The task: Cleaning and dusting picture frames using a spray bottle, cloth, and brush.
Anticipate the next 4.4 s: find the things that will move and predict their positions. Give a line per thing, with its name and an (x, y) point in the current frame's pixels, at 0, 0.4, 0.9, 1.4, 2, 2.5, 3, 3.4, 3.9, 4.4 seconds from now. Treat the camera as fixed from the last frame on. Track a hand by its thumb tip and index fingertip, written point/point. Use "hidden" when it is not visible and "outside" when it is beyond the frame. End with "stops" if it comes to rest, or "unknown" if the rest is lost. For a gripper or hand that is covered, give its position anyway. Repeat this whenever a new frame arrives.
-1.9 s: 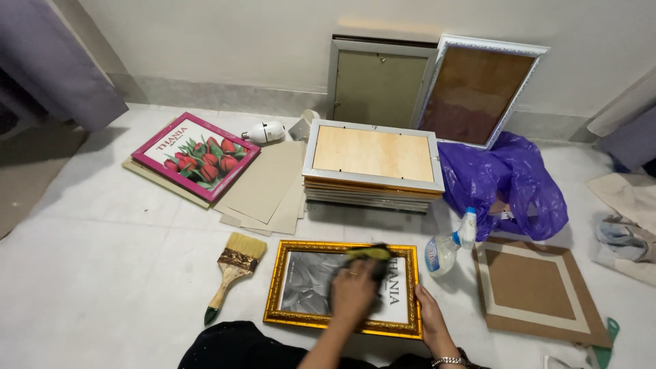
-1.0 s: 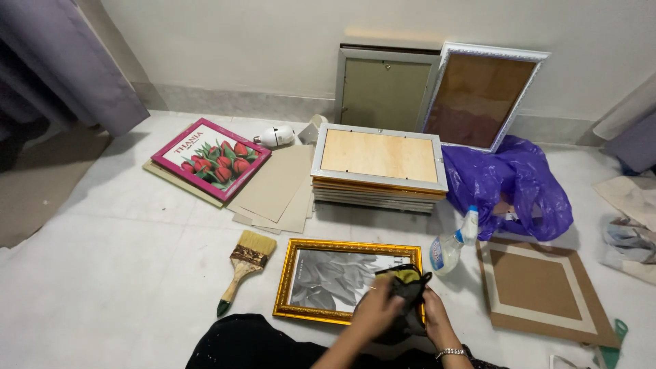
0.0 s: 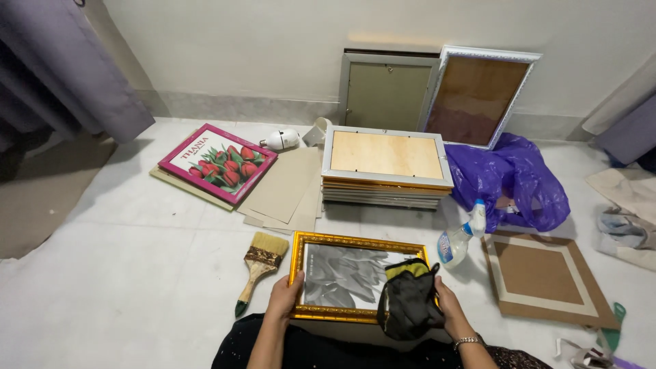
black and yellow cloth: (409, 299) (393, 294) (312, 267) (399, 281) (311, 295) (315, 290) (347, 293) (335, 296) (357, 297) (394, 302)
left hand: (301, 274)/(301, 288) (298, 278)/(301, 290) (283, 272)/(297, 280) (289, 275)/(297, 278) (272, 289)/(314, 288) (283, 284)/(321, 284) (282, 285)/(324, 285) (289, 284)/(319, 284) (297, 282)/(319, 283) (295, 281)/(315, 280)
right hand: (438, 278)/(424, 283) (399, 286)/(409, 270) (302, 287)/(299, 264) (386, 278)/(393, 265) (313, 322)/(301, 306) (311, 311)/(309, 300) (341, 318)/(342, 303) (338, 316)/(332, 305) (362, 316)/(352, 300) (399, 316)/(388, 299)

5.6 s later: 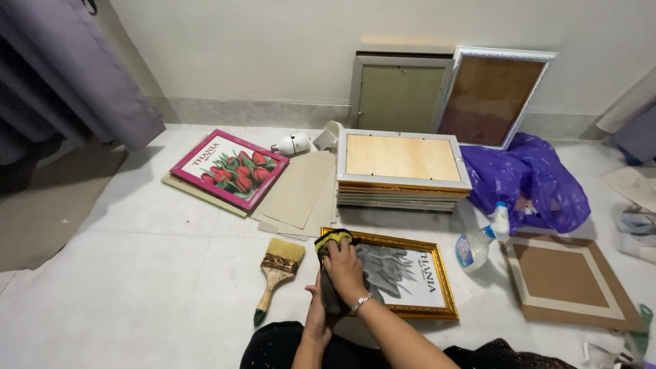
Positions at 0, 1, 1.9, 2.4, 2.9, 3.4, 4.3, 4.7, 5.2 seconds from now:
black and yellow cloth: (336, 266) (384, 258) (418, 262) (341, 239) (430, 266) (429, 292) (440, 290) (444, 312) (431, 267)
left hand: (305, 285)/(327, 265) (328, 281)/(325, 268) (317, 275)/(322, 265) stops
right hand: (327, 258)/(330, 248) (382, 238)/(383, 233) (419, 247)/(421, 240) (332, 229)/(332, 221) (430, 253)/(435, 243) (439, 282)/(448, 277) (437, 280)/(447, 268) (442, 299)/(451, 296) (431, 252)/(430, 246)

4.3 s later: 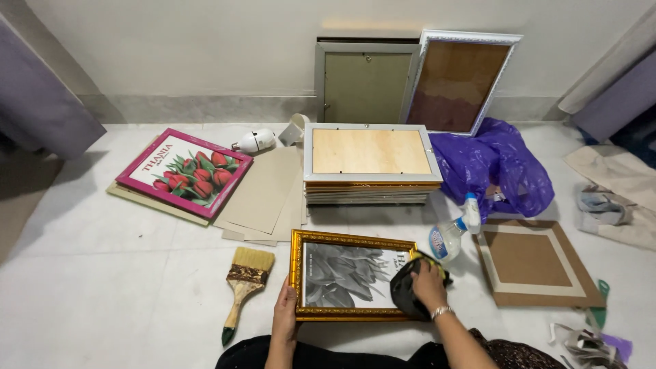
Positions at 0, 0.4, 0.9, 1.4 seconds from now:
black and yellow cloth: (417, 284) (422, 306) (407, 261) (312, 245)
right hand: (414, 274)/(422, 261) (419, 293)/(428, 288) (406, 246)/(405, 240) (300, 235)/(299, 228)

